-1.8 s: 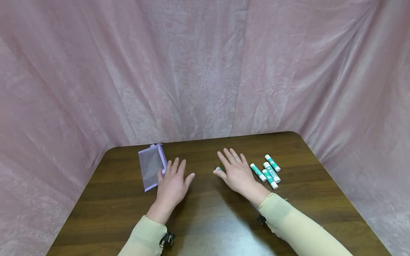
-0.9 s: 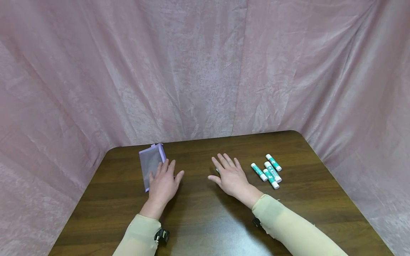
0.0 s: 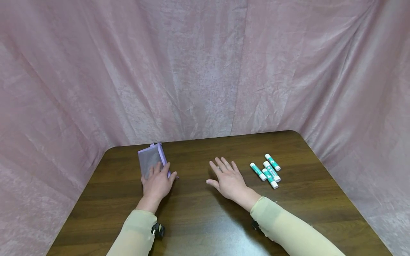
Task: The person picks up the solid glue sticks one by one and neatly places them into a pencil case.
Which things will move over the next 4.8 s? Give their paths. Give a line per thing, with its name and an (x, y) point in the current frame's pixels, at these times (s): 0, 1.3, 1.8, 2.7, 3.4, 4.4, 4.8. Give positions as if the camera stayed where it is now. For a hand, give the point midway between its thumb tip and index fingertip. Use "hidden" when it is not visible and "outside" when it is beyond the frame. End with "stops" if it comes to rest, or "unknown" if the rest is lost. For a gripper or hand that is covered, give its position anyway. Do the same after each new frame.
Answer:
purple mesh zipper pencil case: (153, 166) (153, 166) (158, 165) (171, 166) (176, 166) (180, 167) (182, 166)
left hand: (170, 167) (173, 172) (177, 174) (188, 178) (192, 180) (196, 183) (197, 183)

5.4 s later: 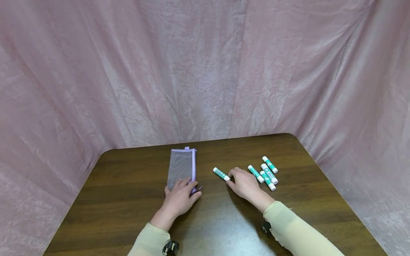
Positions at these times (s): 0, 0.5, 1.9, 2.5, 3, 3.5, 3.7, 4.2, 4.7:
purple mesh zipper pencil case: (182, 169) (185, 169) (187, 170) (191, 172) (194, 172) (193, 170) (193, 170) (195, 168) (197, 168)

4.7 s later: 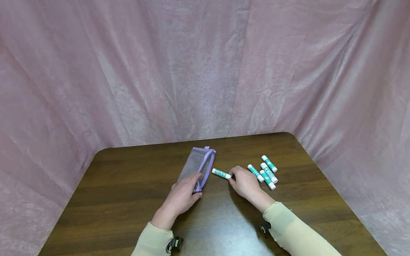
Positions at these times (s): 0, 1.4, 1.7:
green and white glue stick: (222, 174) (219, 167) (215, 168)
right hand: (227, 178) (226, 171) (222, 172)

